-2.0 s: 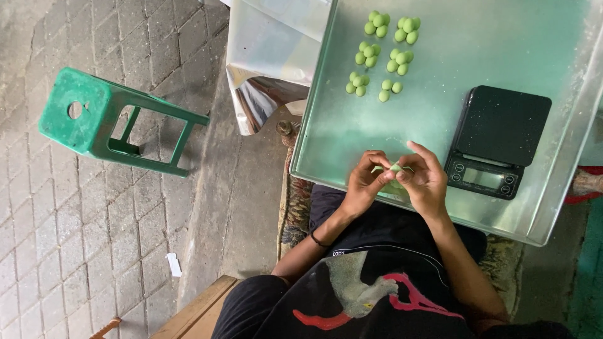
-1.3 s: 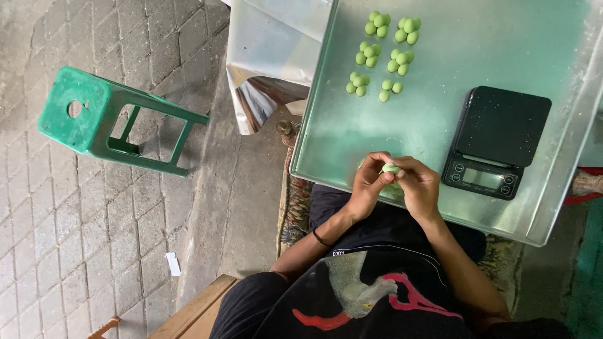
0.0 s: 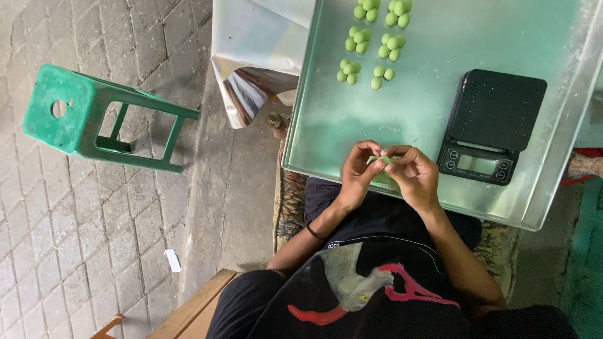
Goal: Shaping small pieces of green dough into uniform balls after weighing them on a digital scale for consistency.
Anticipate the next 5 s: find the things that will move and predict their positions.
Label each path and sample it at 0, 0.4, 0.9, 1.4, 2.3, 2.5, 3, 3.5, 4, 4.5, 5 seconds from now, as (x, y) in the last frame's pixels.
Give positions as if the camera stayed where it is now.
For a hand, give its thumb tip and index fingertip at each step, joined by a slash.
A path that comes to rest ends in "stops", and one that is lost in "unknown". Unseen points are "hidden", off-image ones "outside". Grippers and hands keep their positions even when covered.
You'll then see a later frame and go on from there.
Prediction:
right hand: (385, 163)/(390, 161) (398, 161)/(400, 157) (399, 154)/(400, 153) (397, 159)/(402, 155) (382, 164)/(393, 153) (394, 156)/(398, 156) (394, 158)/(396, 158) (396, 158)/(398, 157) (395, 158)/(397, 156) (390, 160)/(392, 152) (401, 149)/(401, 153)

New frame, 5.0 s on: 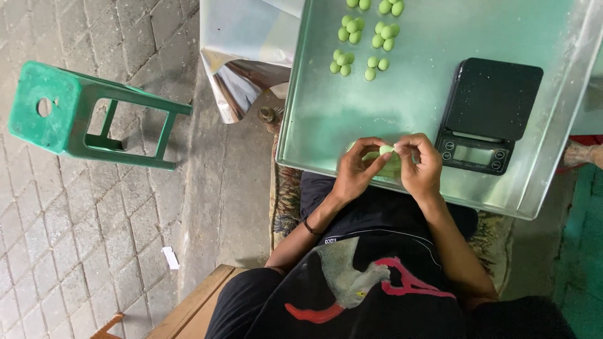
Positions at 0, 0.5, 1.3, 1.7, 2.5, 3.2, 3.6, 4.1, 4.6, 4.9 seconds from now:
small green dough ball: (386, 150) (366, 139) (369, 150) hidden hidden hidden hidden hidden hidden hidden
left hand: (389, 156)/(384, 142) (365, 144)/(363, 131) (370, 154)/(367, 143) (350, 132)/(366, 121) (358, 121)/(416, 96) (344, 215)/(391, 156) (359, 217)/(372, 159) (362, 159)/(405, 123) (349, 187)/(371, 146) (366, 137)/(422, 115)
right hand: (396, 140)/(396, 144) (388, 146)/(391, 146) (371, 158)/(375, 143) (359, 175)/(360, 161) (377, 230)/(354, 167) (362, 241)/(350, 179) (357, 242)/(352, 181) (366, 228)/(364, 167) (376, 219)/(356, 156) (365, 238)/(342, 179)

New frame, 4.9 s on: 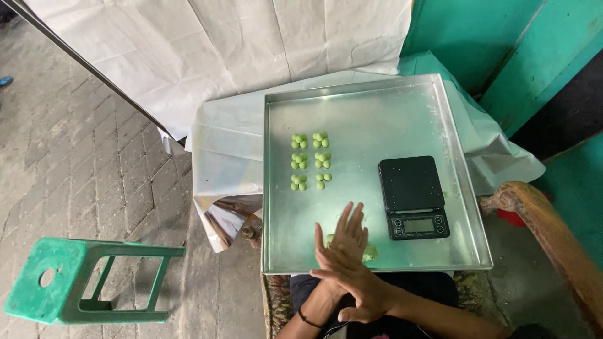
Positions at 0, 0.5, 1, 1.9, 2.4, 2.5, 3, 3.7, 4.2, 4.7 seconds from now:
left hand: (321, 229)/(355, 205) (318, 228)/(342, 202) (320, 226)/(348, 201) (323, 223)/(351, 204) (330, 234)/(349, 210) (334, 245)/(347, 214) (320, 227)/(344, 205) (333, 234)/(358, 213) (320, 226)/(357, 203) (325, 226)/(354, 205)
right hand: (339, 312)/(312, 267) (339, 292)/(322, 248) (341, 293)/(322, 247) (333, 272)/(325, 231) (335, 259)/(327, 216) (338, 264)/(325, 219) (341, 292)/(323, 236) (341, 273)/(325, 215) (339, 302)/(312, 246) (332, 307)/(312, 251)

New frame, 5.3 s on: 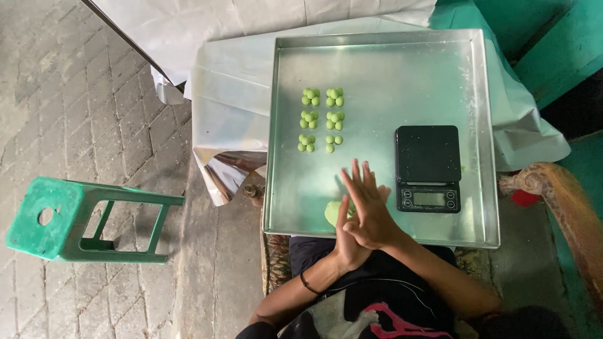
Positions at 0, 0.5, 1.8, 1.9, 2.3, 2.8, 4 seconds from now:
left hand: (334, 207)/(359, 180) (325, 227)/(329, 172) (333, 192)/(335, 176) (336, 193)/(337, 176) (334, 193)/(337, 178) (336, 193)/(339, 179) (356, 201)/(357, 190)
right hand: (340, 240)/(338, 178) (331, 273)/(317, 205) (347, 164)/(347, 152) (345, 158)/(345, 146) (341, 157)/(342, 146) (340, 155)/(342, 147) (359, 227)/(366, 222)

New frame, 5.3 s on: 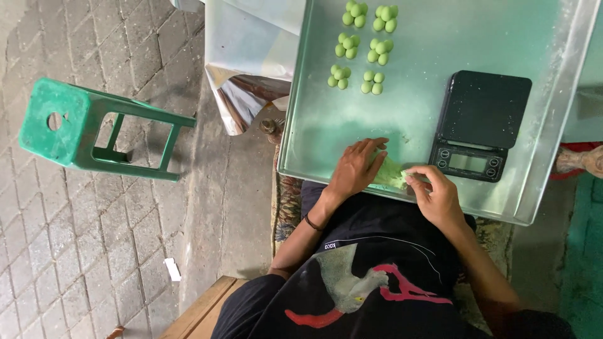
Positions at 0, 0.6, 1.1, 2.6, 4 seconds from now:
rough piece of green dough: (405, 176) (471, 126) (485, 119) stops
right hand: (407, 178)/(408, 172) (474, 131)/(479, 121) (413, 175)/(412, 161) (492, 115)/(494, 117) (503, 125)/(499, 115)

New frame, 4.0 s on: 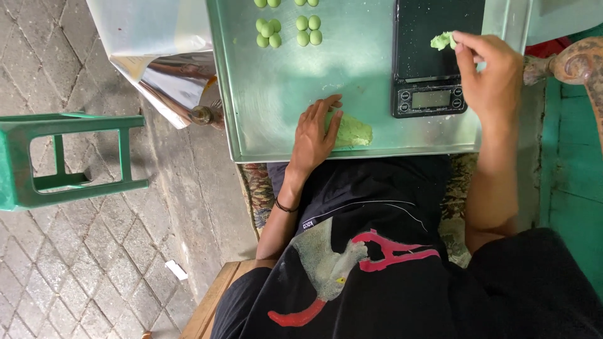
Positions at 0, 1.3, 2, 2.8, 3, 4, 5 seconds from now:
rough piece of green dough: (442, 40) (442, 40) (442, 40) (442, 40) (442, 40) (442, 40) (432, 52)
right hand: (459, 45)/(453, 34) (346, 139)/(351, 135) (358, 143)/(357, 136) (450, 37)/(455, 20) (447, 40)/(443, 34) (340, 142)/(341, 134) (421, 61)/(426, 45)

